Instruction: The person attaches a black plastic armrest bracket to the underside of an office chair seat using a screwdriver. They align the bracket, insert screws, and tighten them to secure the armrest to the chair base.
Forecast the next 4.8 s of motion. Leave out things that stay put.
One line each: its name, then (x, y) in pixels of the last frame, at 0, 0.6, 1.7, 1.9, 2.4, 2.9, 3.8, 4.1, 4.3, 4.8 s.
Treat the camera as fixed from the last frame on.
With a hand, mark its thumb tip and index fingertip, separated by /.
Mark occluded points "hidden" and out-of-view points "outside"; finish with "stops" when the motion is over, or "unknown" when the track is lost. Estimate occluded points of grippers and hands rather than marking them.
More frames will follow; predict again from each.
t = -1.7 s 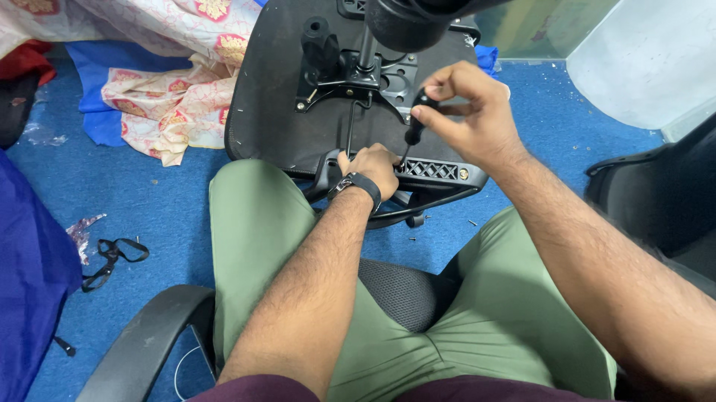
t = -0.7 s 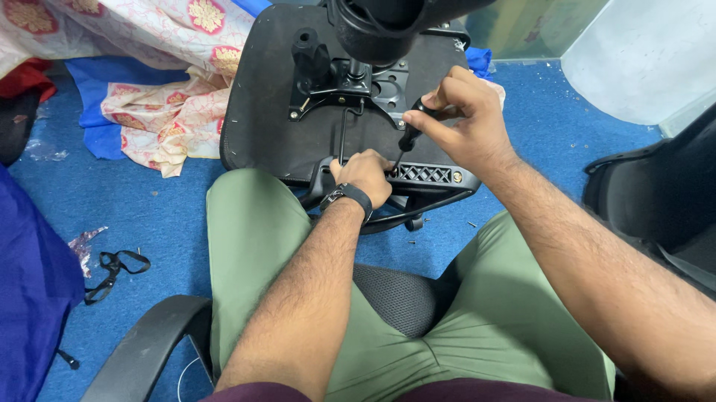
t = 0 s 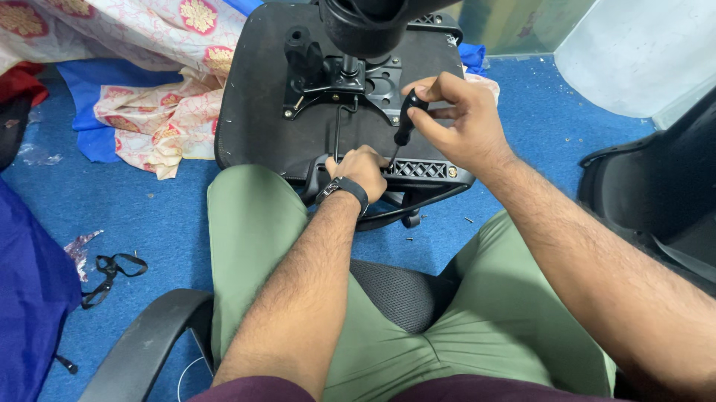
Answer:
black-handled screwdriver: (404, 131) (407, 129) (408, 130) (406, 128) (408, 128) (401, 130) (386, 131) (389, 129) (394, 130) (395, 131)
left hand: (373, 179)/(388, 165) (407, 161)/(392, 135) (392, 191)/(379, 162) (393, 187)/(387, 160) (396, 189)/(387, 160) (386, 182)/(375, 157) (382, 188)/(381, 159) stops
right hand: (412, 112)/(430, 107) (408, 111)/(435, 101) (411, 111)/(436, 101) (420, 113)/(432, 97) (421, 110)/(434, 97) (409, 110)/(423, 98) (392, 121)/(405, 103) (393, 108)/(410, 93) (387, 101)/(421, 91) (387, 107)/(417, 95)

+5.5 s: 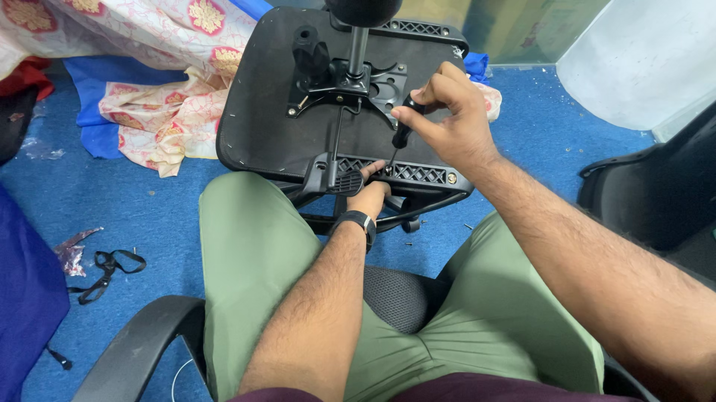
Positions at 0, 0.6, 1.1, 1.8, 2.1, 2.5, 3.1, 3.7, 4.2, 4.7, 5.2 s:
left hand: (388, 191)/(385, 162) (390, 188)/(386, 161) (394, 191)/(392, 162) (393, 191)/(390, 163) (394, 191)/(391, 163) (394, 191)/(391, 163) (396, 190)/(393, 162) stops
right hand: (395, 112)/(422, 103) (417, 110)/(434, 103) (419, 103)/(441, 97) (412, 113)/(433, 101) (410, 114)/(429, 98) (403, 115)/(432, 101) (412, 115)/(422, 102) (422, 112)/(438, 100) (423, 115)/(437, 99) (413, 116)/(437, 109) (409, 120)/(427, 111)

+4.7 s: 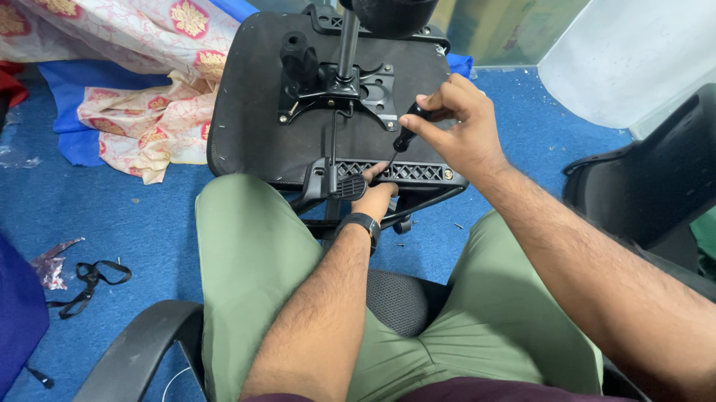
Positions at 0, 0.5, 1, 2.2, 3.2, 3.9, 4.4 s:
black-handled screwdriver: (405, 136) (396, 138) (396, 137) (403, 137) (406, 138) (418, 127) (417, 117)
left hand: (396, 189)/(387, 164) (394, 190)/(386, 164) (394, 190)/(386, 164) (395, 192)/(386, 161) (396, 193)/(389, 164) (420, 150)/(407, 96) (435, 114)/(431, 93)
right hand: (404, 119)/(428, 111) (401, 123)/(419, 114) (414, 125)/(422, 113) (423, 120)/(436, 114) (411, 114)/(432, 105) (419, 111)/(445, 109) (439, 138)/(441, 108)

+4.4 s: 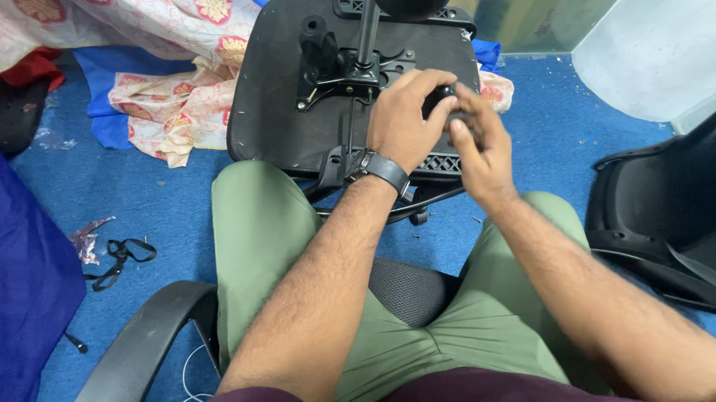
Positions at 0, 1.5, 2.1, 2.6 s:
left hand: (453, 100)/(450, 78) (470, 95)/(473, 73) (459, 91)/(463, 77) (461, 106)/(457, 95)
right hand: (456, 126)/(460, 95) (438, 172)/(467, 185) stops

